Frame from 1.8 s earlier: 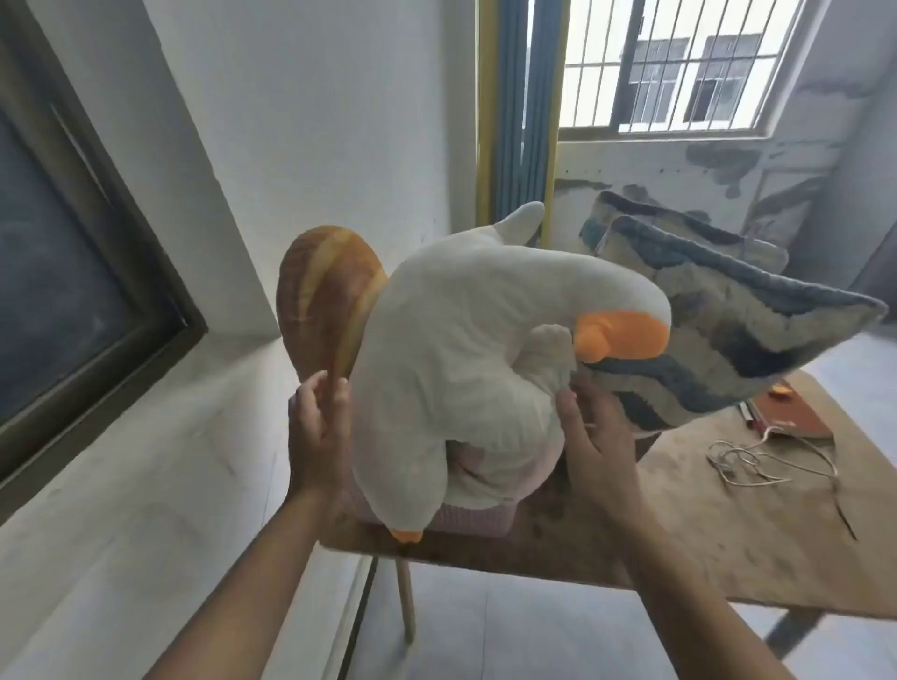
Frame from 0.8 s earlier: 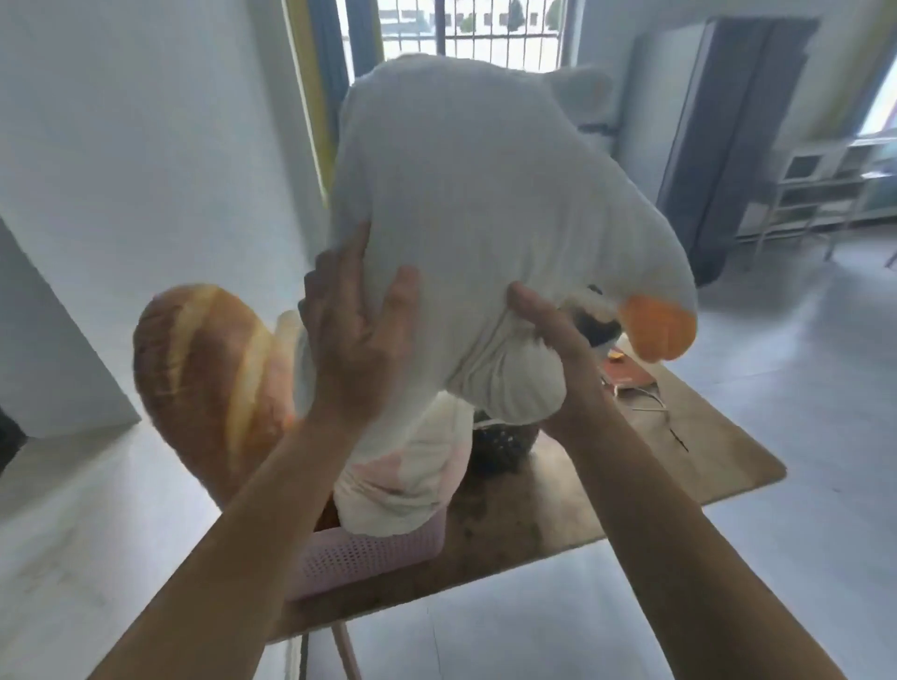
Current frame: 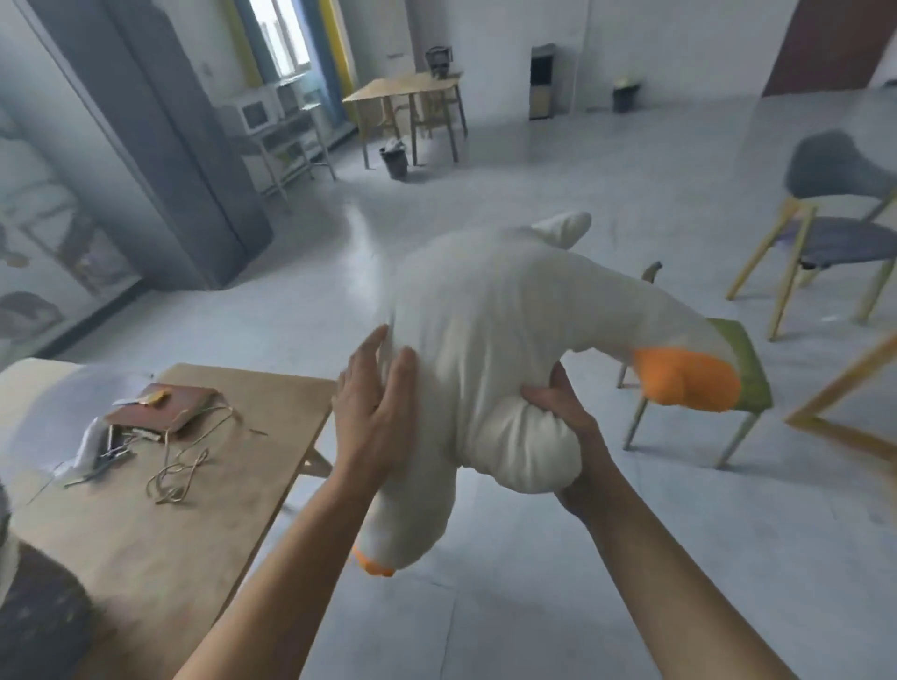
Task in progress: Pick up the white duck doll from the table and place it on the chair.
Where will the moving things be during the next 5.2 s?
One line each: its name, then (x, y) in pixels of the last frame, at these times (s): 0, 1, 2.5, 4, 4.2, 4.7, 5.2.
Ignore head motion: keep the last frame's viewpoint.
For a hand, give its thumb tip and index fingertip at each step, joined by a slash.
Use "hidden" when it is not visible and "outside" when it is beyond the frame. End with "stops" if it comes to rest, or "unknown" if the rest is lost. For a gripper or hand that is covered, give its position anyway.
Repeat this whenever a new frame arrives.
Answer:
white plush duck: (484, 344) (579, 197) (811, 112) (863, 178) (858, 183) (845, 173) (852, 169)
left hand: (406, 345)/(387, 323) (569, 156)/(574, 159) (809, 100)/(830, 93) (838, 164)/(831, 165) (842, 167)/(830, 174) (827, 151)/(825, 154) (866, 161)/(863, 170)
right hand: (521, 389)/(516, 338) (600, 169)/(620, 162) (831, 106)/(841, 123) (833, 194)/(834, 197) (838, 196)/(865, 210) (830, 186)/(846, 207) (831, 188)/(850, 208)

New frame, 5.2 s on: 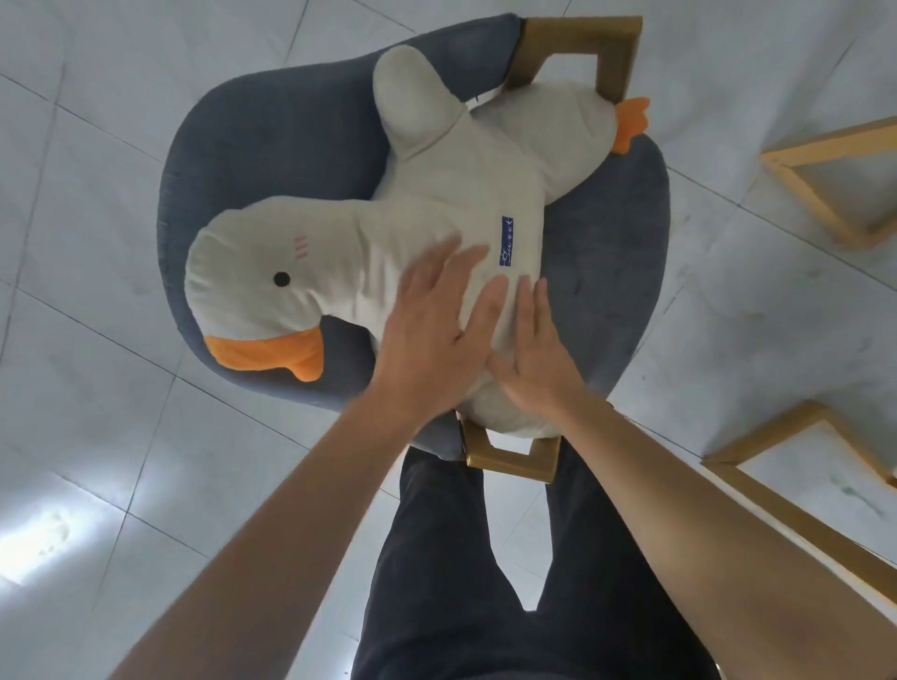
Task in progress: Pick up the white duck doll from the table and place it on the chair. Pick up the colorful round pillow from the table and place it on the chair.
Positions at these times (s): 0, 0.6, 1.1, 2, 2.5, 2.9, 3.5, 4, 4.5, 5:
white plush duck: (435, 245) (433, 260) (438, 263) (448, 257) (449, 261) (437, 274) (463, 313) (463, 313) hidden hidden
left hand: (491, 282)/(485, 260) (443, 380)/(438, 329) (414, 386)/(421, 340) (431, 277)/(425, 218) (440, 255)/(426, 203) (429, 407)/(413, 360) (416, 662)/(361, 600) outside outside outside
right hand: (468, 338)/(526, 278) (494, 392)/(553, 328) (561, 392)/(585, 338) (594, 160)/(640, 126) (479, 309)/(512, 246) (541, 430)/(559, 372) (681, 482)/(690, 373) outside outside outside

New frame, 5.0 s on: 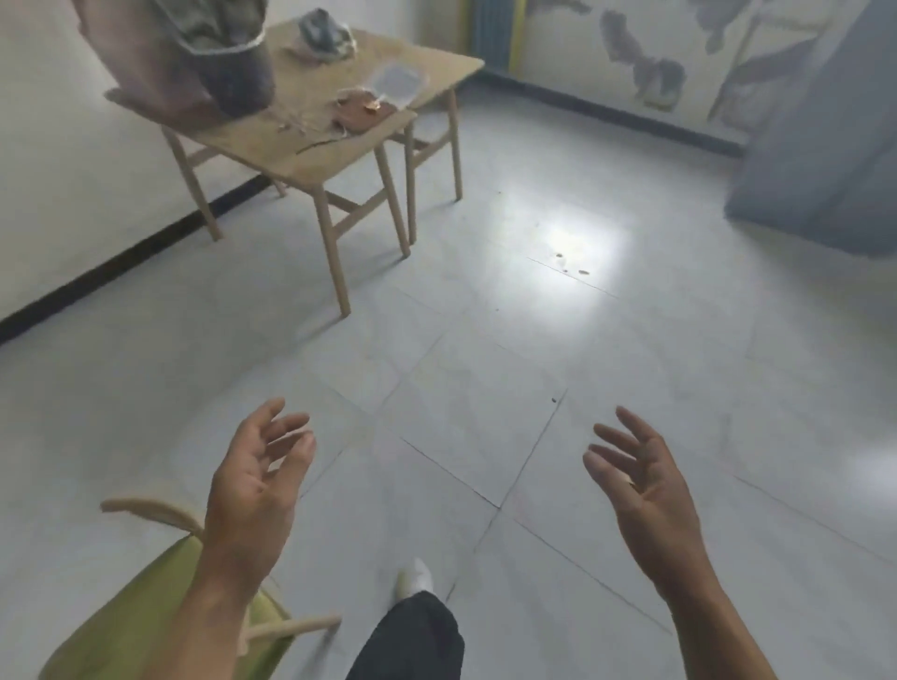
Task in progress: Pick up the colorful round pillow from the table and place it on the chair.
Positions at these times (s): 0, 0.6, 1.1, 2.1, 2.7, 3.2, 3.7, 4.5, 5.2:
left hand: (309, 434)/(290, 396) (124, 216)/(107, 206) (53, 133)/(34, 119) outside (67, 4)/outside (61, 3)/outside outside/(27, 14) outside outside
right hand: (589, 457)/(614, 408) (347, 201)/(361, 173) (209, 125)/(220, 110) (98, 23)/(117, 14) outside outside outside outside outside

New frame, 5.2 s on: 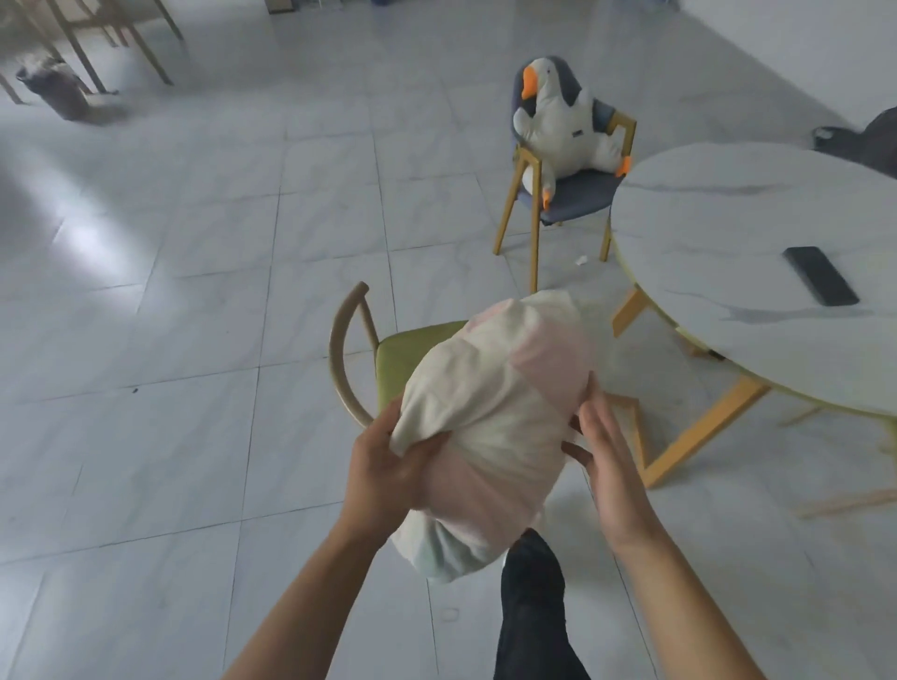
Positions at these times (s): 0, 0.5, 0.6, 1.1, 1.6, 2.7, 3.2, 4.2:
pastel round pillow: (491, 428) (432, 286) (416, 299) (395, 346) (389, 338) (392, 347) (391, 349) (387, 359)
left hand: (440, 429)/(439, 395) (409, 302)/(400, 290) (403, 316)/(388, 310) (386, 345)/(350, 352) (388, 343)/(382, 324) (386, 354)/(377, 332) (403, 362)/(386, 340) (399, 382)/(388, 363)
right hand: (579, 401)/(582, 363) (463, 300)/(468, 293) (446, 310)/(455, 309) (420, 363)/(443, 361) (403, 376)/(419, 374) (391, 387)/(420, 372) (430, 347)/(449, 336) (425, 422)/(442, 413)

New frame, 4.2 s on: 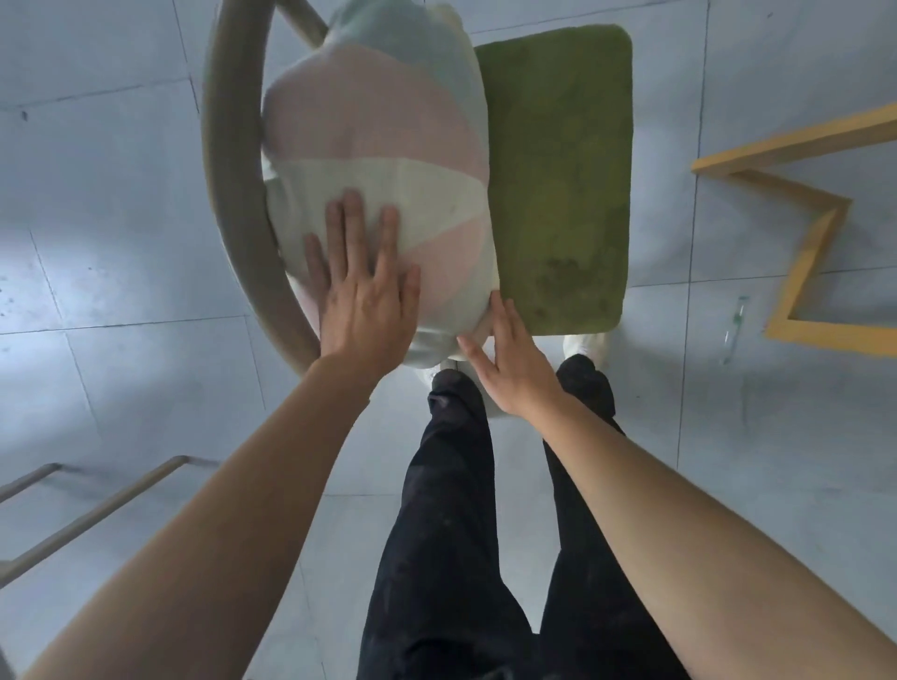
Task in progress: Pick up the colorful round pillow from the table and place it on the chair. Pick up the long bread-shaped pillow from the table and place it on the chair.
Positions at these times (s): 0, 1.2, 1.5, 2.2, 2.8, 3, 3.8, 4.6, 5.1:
pastel round pillow: (381, 189) (390, 168) stops
left hand: (408, 268)/(382, 210) outside outside outside outside outside outside outside unknown

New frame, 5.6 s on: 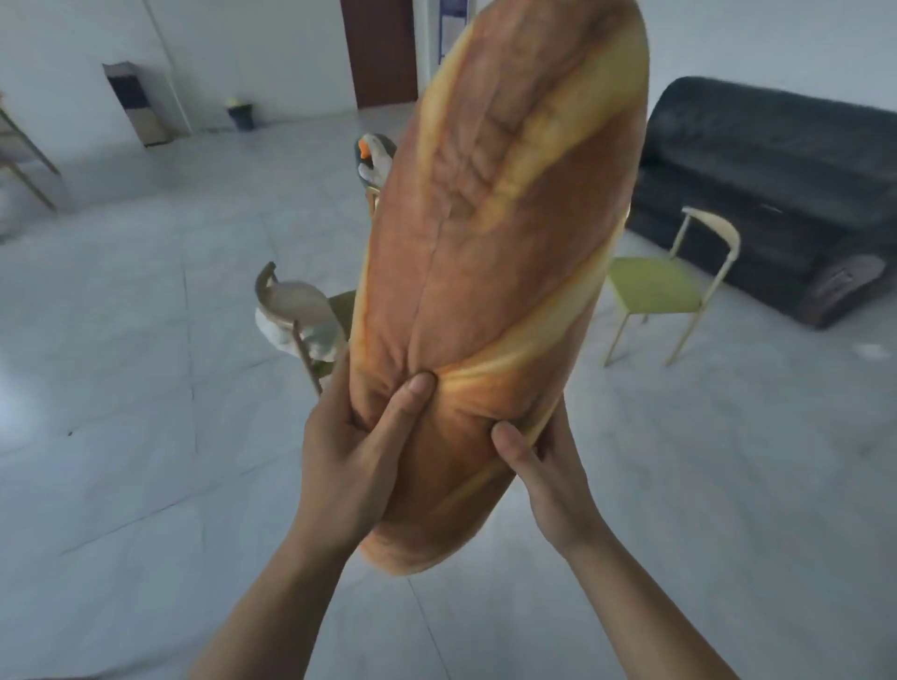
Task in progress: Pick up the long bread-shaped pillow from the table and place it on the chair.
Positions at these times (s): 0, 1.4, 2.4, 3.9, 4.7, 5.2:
long bread-shaped pillow: (491, 280) (700, 184) (674, 292) (673, 274) stops
left hand: (432, 378)/(404, 336) (696, 138)/(697, 151) (689, 233)/(666, 244) (653, 245)/(650, 246) (695, 255)/(661, 259) (692, 260)/(659, 265)
right hand: (492, 425)/(527, 352) (729, 154)/(734, 162) (707, 255)/(719, 276) (673, 244)/(673, 235) (649, 242)/(642, 234) (643, 235)/(644, 227)

